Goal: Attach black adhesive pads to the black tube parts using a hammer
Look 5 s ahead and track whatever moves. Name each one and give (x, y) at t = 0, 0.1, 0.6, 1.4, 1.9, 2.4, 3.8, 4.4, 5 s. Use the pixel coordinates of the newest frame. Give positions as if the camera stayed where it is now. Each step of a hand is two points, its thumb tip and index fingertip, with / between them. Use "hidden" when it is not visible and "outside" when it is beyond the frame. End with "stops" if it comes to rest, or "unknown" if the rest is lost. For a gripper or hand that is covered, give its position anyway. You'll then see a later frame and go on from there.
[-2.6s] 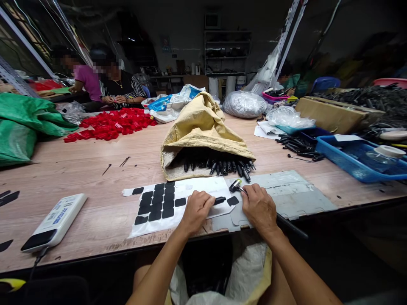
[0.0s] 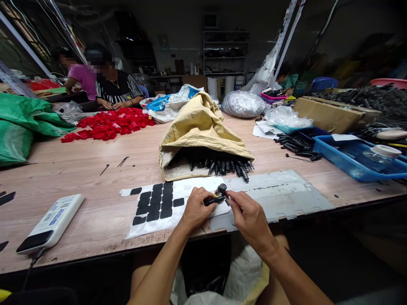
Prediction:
small hammer with black handle and yellow-tipped head: (253, 219) (254, 222) (256, 222) (266, 210) stops
black tube part: hidden hidden hidden hidden hidden hidden hidden (206, 185) (212, 197)
left hand: (215, 203)/(217, 200) (215, 203)/(216, 201) (214, 204)/(217, 201) (215, 198)/(217, 203) (213, 194)/(215, 204) (212, 192)/(214, 205) (193, 164)/(192, 165) (202, 189)/(202, 185) (215, 201)/(214, 197)
right hand: (232, 201)/(225, 193) (231, 203)/(223, 194) (235, 202)/(227, 193) (224, 201)/(219, 198) (226, 196)/(223, 191) (242, 189)/(241, 187) (243, 187)/(242, 185) (243, 188)/(243, 187) (244, 188)/(242, 183)

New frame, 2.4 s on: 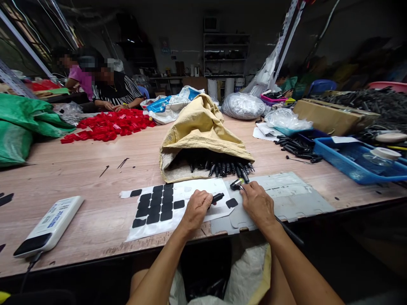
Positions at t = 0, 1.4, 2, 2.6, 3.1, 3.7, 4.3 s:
small hammer with black handle and yellow-tipped head: (268, 213) (268, 210) (268, 213) (269, 212) (254, 220) (256, 219) (266, 211)
black tube part: hidden hidden (206, 187) (213, 199) stops
left hand: (213, 194)/(215, 207) (193, 165)/(192, 166) (203, 191)/(202, 187) (216, 203)/(215, 199) stops
right hand: (243, 191)/(242, 189) (244, 189)/(243, 187) (244, 190)/(244, 189) (245, 190)/(243, 185) (230, 198)/(223, 193) (231, 197)/(224, 192) (232, 200)/(228, 191)

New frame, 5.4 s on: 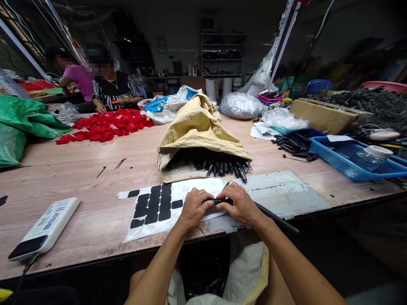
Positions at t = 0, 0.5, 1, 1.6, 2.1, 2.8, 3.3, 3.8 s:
small hammer with black handle and yellow-tipped head: (263, 209) (263, 209) (262, 209) (263, 209) (263, 208) (263, 209) (262, 209) (253, 213)
black tube part: hidden hidden hidden hidden hidden (198, 176) (210, 199) (209, 199)
left hand: (213, 201)/(216, 202) (213, 198)/(214, 205) (216, 203)/(216, 203) (212, 279)/(213, 276) (200, 167)/(200, 163) (195, 181)/(195, 179) (211, 203)/(210, 199) (209, 203)/(209, 199)
right hand: (218, 205)/(219, 201) (219, 202)/(221, 198) (238, 192)/(236, 189) (238, 192)/(237, 189) (238, 191)/(237, 190) (238, 192)/(237, 190) (238, 192)/(237, 190) (230, 194)/(224, 190)

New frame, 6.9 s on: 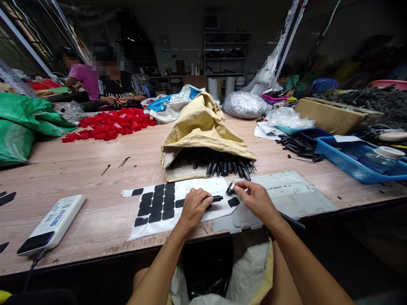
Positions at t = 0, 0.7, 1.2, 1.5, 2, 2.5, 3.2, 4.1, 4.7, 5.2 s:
small hammer with black handle and yellow-tipped head: (266, 208) (267, 209) (267, 207) (266, 207) (267, 208) (267, 208) (249, 222) (263, 211) stops
black tube part: (214, 199) (234, 269) hidden hidden hidden hidden hidden hidden hidden hidden
black tube part: hidden hidden hidden hidden (210, 193) (212, 199) (210, 199) (213, 200) (215, 201) (218, 204)
left hand: (213, 197)/(213, 203) (228, 267)/(231, 266) (228, 224)/(226, 223) (214, 166)/(208, 163) (214, 193)/(211, 190) (215, 202)/(213, 197) (215, 202)/(213, 202) (216, 203)/(217, 198) (216, 203)/(218, 202) (216, 200)/(216, 209)
right hand: (234, 188)/(233, 189) (240, 191)/(240, 191) (240, 192)/(240, 192) (240, 192)/(240, 190) (240, 192)/(241, 192) (242, 192)/(239, 189) (224, 201)/(218, 194) (228, 201)/(224, 192) (220, 204)/(222, 204) (219, 210)/(225, 209)

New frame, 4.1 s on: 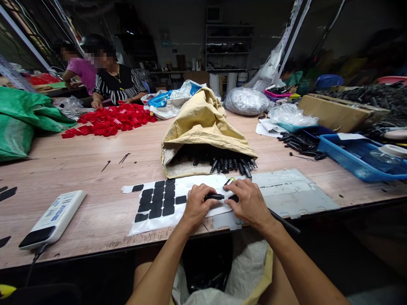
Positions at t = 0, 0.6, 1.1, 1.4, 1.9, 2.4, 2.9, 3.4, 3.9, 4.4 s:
black tube part: (214, 197) (216, 198) (218, 201) (217, 200) (217, 199) (224, 261) hidden hidden hidden hidden
black tube part: hidden hidden hidden hidden hidden hidden hidden (212, 166) (213, 196) (213, 197)
left hand: (216, 200)/(217, 195) (216, 200)/(218, 199) (216, 197)/(216, 206) (216, 196)/(213, 207) (216, 194)/(213, 206) (221, 263)/(223, 264) (226, 192)/(224, 192) (213, 170)/(211, 170) (215, 200)/(215, 194) (216, 201)/(215, 196)
right hand: (228, 198)/(225, 189) (220, 201)/(222, 201) (219, 207)/(225, 206) (219, 205)/(222, 203) (244, 188)/(243, 188) (245, 188)/(244, 188) (244, 188)/(244, 189) (244, 188)/(244, 188) (244, 188)/(244, 188) (238, 195)/(234, 189)

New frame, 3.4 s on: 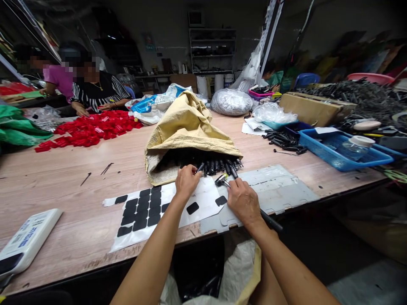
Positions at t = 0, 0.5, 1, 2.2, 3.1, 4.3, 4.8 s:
small hammer with black handle and yellow-tipped head: (251, 204) (251, 205) (244, 214) (254, 206) stops
black tube part: (199, 169) (201, 200) (201, 201) (200, 201) (203, 200) (200, 207) (217, 249)
left hand: (200, 173)/(198, 173) (203, 204)/(202, 198) (204, 204)/(203, 200) (202, 205)/(201, 200) (200, 199)/(204, 201) (199, 200)/(198, 215) (214, 245)/(216, 249)
right hand: (231, 189)/(231, 189) (231, 189)/(232, 188) (224, 196)/(220, 191) (233, 192)/(224, 184) (206, 199)/(207, 202) (217, 196)/(219, 184) (223, 190)/(222, 181)

